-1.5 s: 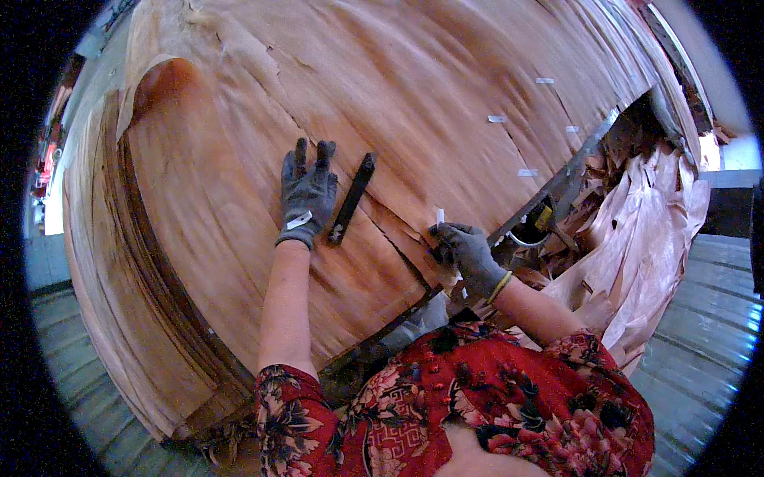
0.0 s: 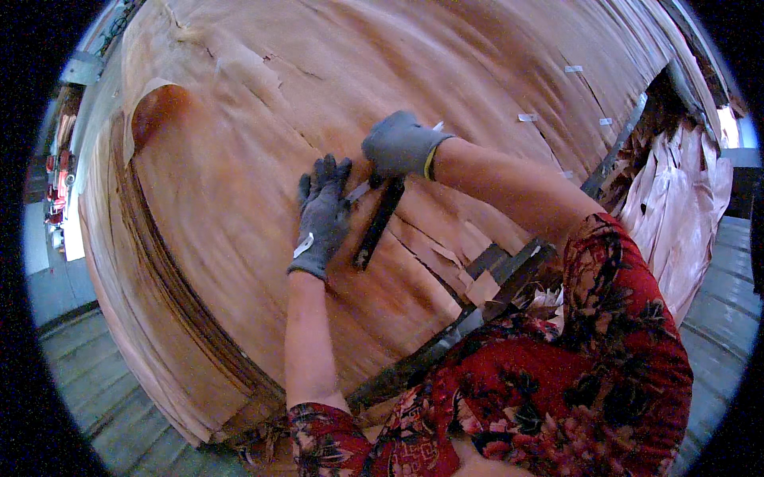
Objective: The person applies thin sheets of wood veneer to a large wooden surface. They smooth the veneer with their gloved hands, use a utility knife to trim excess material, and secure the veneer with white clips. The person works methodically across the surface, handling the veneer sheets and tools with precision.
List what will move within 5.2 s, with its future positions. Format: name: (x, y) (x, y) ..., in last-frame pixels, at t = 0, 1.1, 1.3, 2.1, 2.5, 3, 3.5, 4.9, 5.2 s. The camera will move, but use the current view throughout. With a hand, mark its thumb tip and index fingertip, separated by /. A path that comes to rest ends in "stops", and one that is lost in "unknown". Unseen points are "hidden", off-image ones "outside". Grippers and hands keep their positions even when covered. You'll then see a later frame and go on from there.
black utility knife: (380, 223) (380, 223) (380, 223) (380, 223) (380, 223) (380, 223) (380, 223) (378, 232) (449, 153)
short white tape piece: hidden hidden (289, 138) (331, 136) (294, 131) stops
short white tape piece: hidden hidden hidden hidden (295, 59) (254, 63) hidden (262, 62) (262, 62)
left hand: (348, 195)/(348, 162) (292, 179)/(277, 169) (302, 162)/(276, 144) (319, 139)/(308, 116) (302, 99)/(279, 76) (300, 99)/(276, 76) (300, 96)/(275, 75) (281, 178)/(220, 166) (271, 233)/(235, 227)
right hand: (381, 170)/(389, 158) (306, 129)/(318, 122) (302, 134)/(318, 123) (353, 142)/(363, 142) (327, 64)/(324, 68) (275, 66)/(291, 52) (255, 67)/(268, 26) (398, 222)/(394, 213) (448, 184)/(448, 173)

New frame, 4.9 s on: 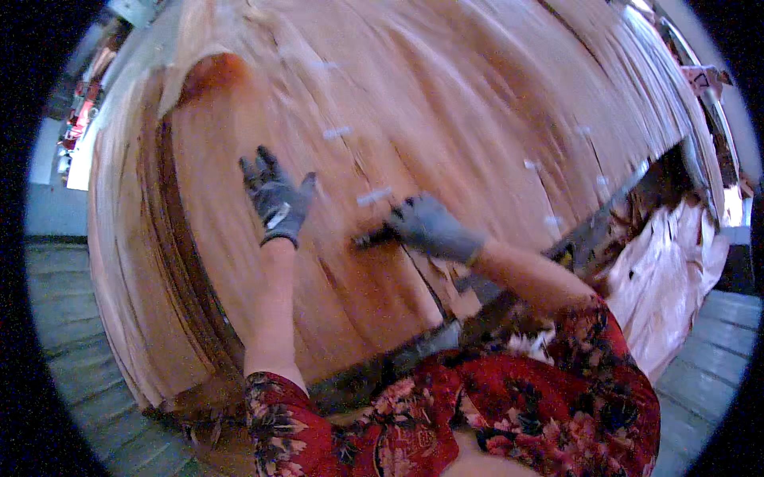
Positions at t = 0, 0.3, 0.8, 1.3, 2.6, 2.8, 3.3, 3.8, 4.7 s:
black utility knife: (384, 234) (456, 179) (458, 309) (507, 314) (481, 352) (547, 327) hidden hidden hidden
long curled veneer strip: (239, 209) (244, 209) (288, 220) (348, 221) (322, 223) (347, 187) (344, 221) (250, 158) (99, 337)
left hand: (311, 171)/(263, 144) (285, 219)/(255, 204) (246, 221)/(255, 219) (326, 251)/(338, 241) (236, 191)/(251, 176) (282, 273)/(286, 260) (266, 266)/(243, 213) (177, 295)/(181, 288) unknown
right hand: (402, 230)/(400, 222) (450, 206)/(451, 198) (451, 331)/(443, 300) (489, 320)/(484, 309) (461, 355)/(469, 338) (525, 324)/(527, 314) (558, 326)/(559, 327) (518, 364)/(515, 353) (240, 398)/(241, 396)

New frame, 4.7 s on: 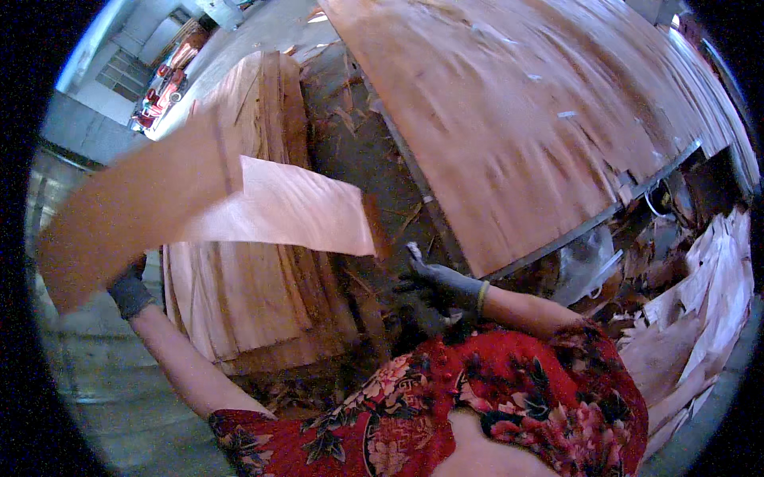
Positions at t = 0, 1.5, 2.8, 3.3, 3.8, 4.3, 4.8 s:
black utility knife: hidden (431, 56) (542, 193) (628, 245) (629, 289) (625, 312) (576, 186)
long curled veneer strip: (191, 203) outside (537, 108) (529, 127) (529, 115) (544, 123) (549, 122)
left hand: (101, 238)/(108, 223) (247, 2)/outside (499, 75)/(511, 90) (504, 104)/(507, 117) (503, 96)/(503, 106) (519, 98)/(517, 106) (521, 97)/(520, 106)
right hand: (409, 265)/(398, 276) (429, 33)/(420, 28) (548, 174)/(541, 173) (621, 234)/(625, 247) (627, 280)/(625, 287) (624, 295)/(619, 298) (582, 191)/(586, 188)

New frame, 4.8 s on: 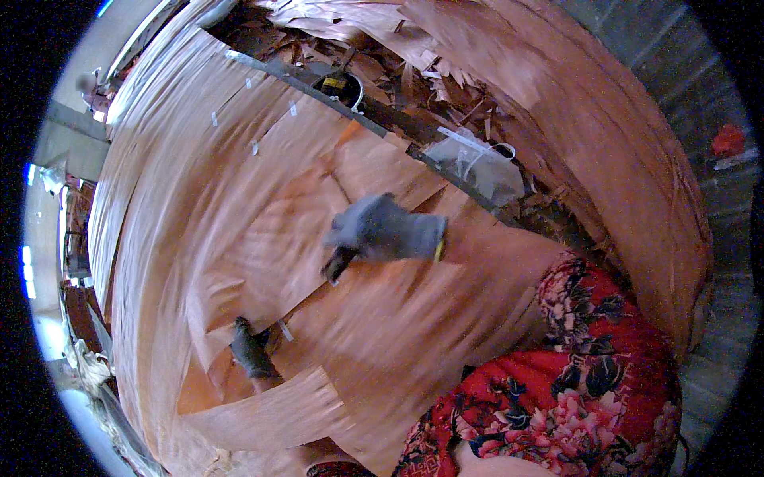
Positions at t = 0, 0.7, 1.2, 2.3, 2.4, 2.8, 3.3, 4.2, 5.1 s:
black utility knife: (341, 259) (312, 258) (312, 260) (311, 250) (313, 249) (314, 247) (341, 248) (303, 237) (344, 244)
long curled veneer strip: (251, 274) (250, 277) (250, 279) (230, 314) (232, 320) (224, 331) (228, 323) (231, 320) (243, 309)
left hand: (236, 322)/(245, 317) (236, 324)/(248, 318) (239, 325)/(250, 318) (219, 428)/(215, 415) (226, 422)/(223, 407) (250, 294)/(241, 293) (304, 269)/(283, 256) (305, 252)/(284, 247) (312, 250)/(269, 258)
right hand: (346, 247)/(337, 241) (319, 268)/(313, 258) (318, 269)/(315, 264) (319, 262)/(316, 247) (320, 260)/(318, 247) (319, 256)/(317, 243) (339, 260)/(328, 256) (311, 241)/(313, 232) (359, 243)/(359, 237)

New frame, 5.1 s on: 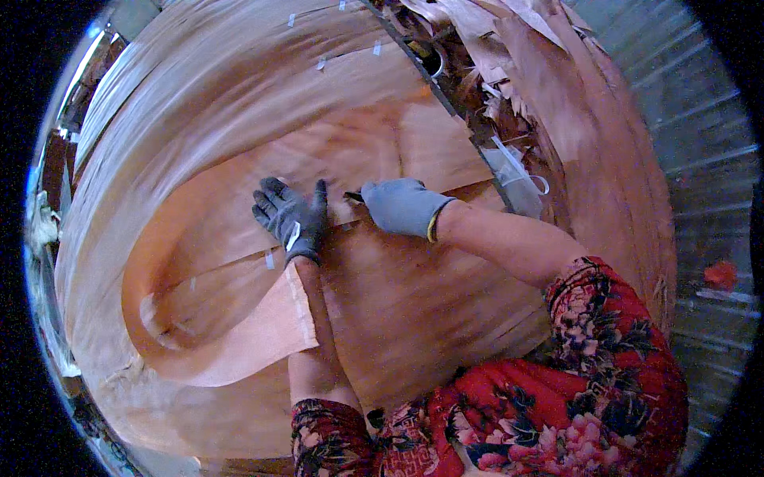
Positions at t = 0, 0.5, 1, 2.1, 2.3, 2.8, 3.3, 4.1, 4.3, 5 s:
black utility knife: (361, 198) (418, 201) (510, 169) (363, 135) (392, 121) (429, 109) (388, 129) (344, 178) (343, 184) (336, 150)
long curled veneer strip: (215, 221) (222, 221) (220, 215) (207, 223) (208, 214) (214, 213) (197, 231) (208, 247) (177, 262) outside
left hand: (318, 191)/(269, 179) (323, 202)/(259, 190) (330, 197)/(266, 186) (330, 206)/(260, 190) (329, 205)/(260, 189) (327, 210)/(259, 194) (330, 202)/(260, 194) (140, 315)/(135, 310) (117, 380)/(118, 383) outside
right hand: (377, 203)/(378, 199) (439, 202)/(432, 198) (530, 170)/(523, 166) (376, 129)/(370, 128) (413, 114)/(407, 112) (449, 109)/(440, 105) (400, 130)/(396, 126) (337, 186)/(340, 174) (332, 198)/(334, 180) (303, 398)/(254, 340)

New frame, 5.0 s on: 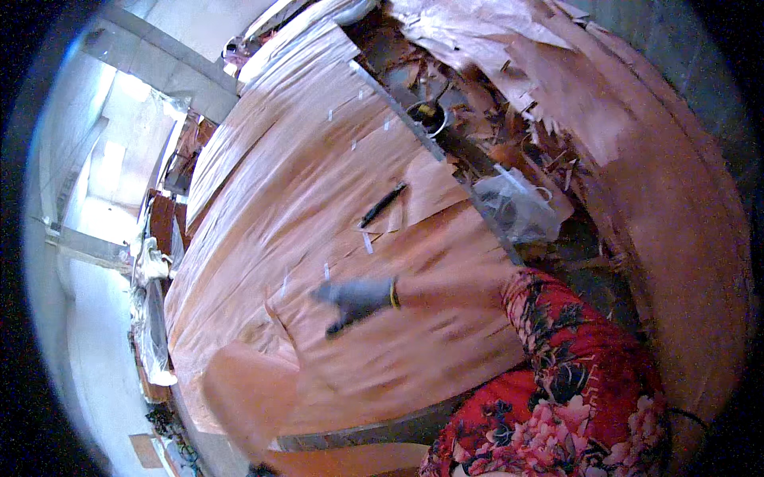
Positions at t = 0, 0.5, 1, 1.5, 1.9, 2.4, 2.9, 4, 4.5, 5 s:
long curled veneer strip: (251, 399) (429, 349) (654, 163) (711, 267) hidden hidden hidden hidden hidden hidden
long white tape strip: (523, 188) (523, 188) (523, 188) (523, 188) (523, 188) (523, 188) (513, 185) (506, 147) (469, 104) (457, 103)
left hand: (280, 438)/(263, 433) (475, 404)/(455, 391) (550, 352)/(542, 337) (585, 270)/(577, 249) (536, 205)/(523, 193) (500, 241)/(485, 243) (578, 221)/(568, 230) (518, 148)/(506, 150) (490, 136)/(483, 139) (487, 123)/(485, 127)
right hand: (332, 334)/(312, 293) (453, 343)/(452, 341) (728, 240)/(723, 237) (740, 285)/(736, 293) (677, 184)/(679, 189) (550, 110)/(551, 116) (524, 180)/(511, 187) (522, 128)/(511, 142) (460, 115)/(459, 124) (486, 106)/(460, 118)

